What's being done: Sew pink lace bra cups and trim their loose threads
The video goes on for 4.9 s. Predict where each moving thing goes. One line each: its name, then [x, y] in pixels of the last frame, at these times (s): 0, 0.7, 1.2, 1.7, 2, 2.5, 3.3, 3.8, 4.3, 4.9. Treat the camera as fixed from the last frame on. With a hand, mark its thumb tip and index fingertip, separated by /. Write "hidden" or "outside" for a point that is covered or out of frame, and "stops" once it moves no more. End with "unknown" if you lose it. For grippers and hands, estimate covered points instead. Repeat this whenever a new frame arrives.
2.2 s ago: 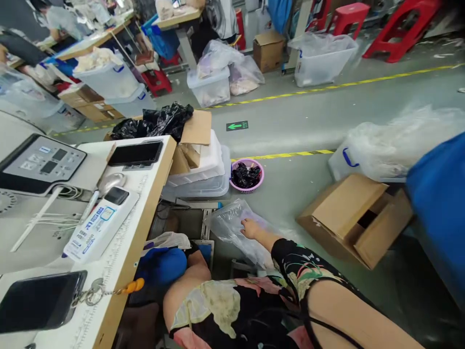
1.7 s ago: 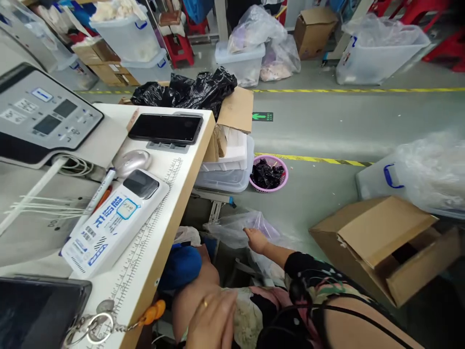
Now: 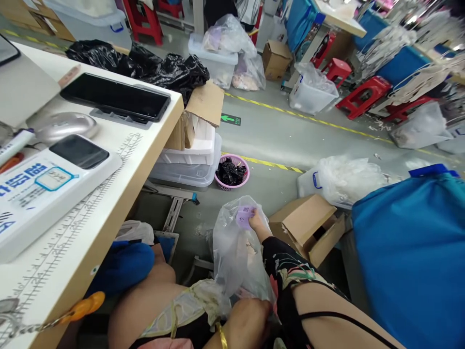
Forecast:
clear plastic bag: [238, 250] [247, 260] [236, 234] outside stops
purple QR code ticket: [245, 216] [249, 220] [202, 306] hidden hidden hidden hidden hidden hidden hidden
right hand: [245, 218]/[247, 214] [244, 208]/[246, 206] [231, 261]/[222, 268] unknown

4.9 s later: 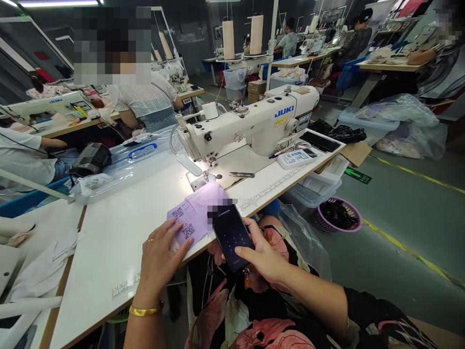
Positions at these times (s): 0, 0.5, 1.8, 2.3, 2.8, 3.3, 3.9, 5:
black smartphone with keychain: [232, 238] [230, 240] [227, 242] [231, 250] [198, 288] [177, 293] [212, 258] [218, 249]
left hand: [189, 237]/[183, 224] [190, 238]/[183, 224] [187, 240]/[182, 226] [190, 245]/[183, 227] [181, 248]/[179, 226] [180, 249]/[178, 229] [186, 245]/[180, 222] [190, 243]/[181, 223]
right hand: [235, 249]/[237, 224] [237, 249]/[234, 226] [235, 272]/[228, 228] [228, 235]/[220, 232] [184, 277]/[171, 265] [151, 292]/[143, 277] [210, 253]/[202, 239] [229, 278]/[211, 234]

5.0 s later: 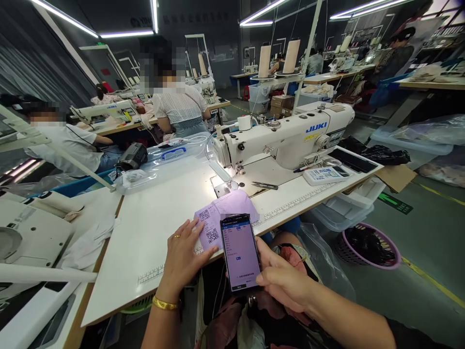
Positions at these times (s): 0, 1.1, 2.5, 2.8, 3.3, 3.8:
black smartphone with keychain: [240, 254] [231, 274] [237, 264] [248, 259] [251, 257] [255, 252]
right hand: [257, 285]/[238, 237] [233, 257]/[221, 246] [242, 271]/[232, 249] [253, 252]/[244, 245] [263, 272]/[249, 243] [254, 283]/[253, 238]

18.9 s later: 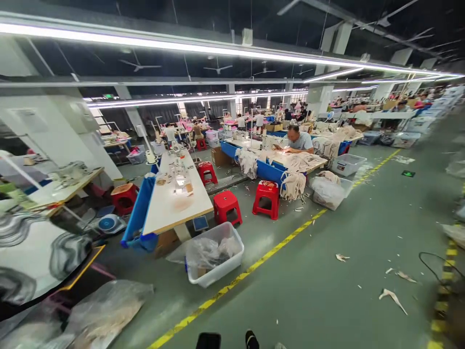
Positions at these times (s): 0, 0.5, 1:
black smartphone with keychain: hidden [231, 220] [239, 174]

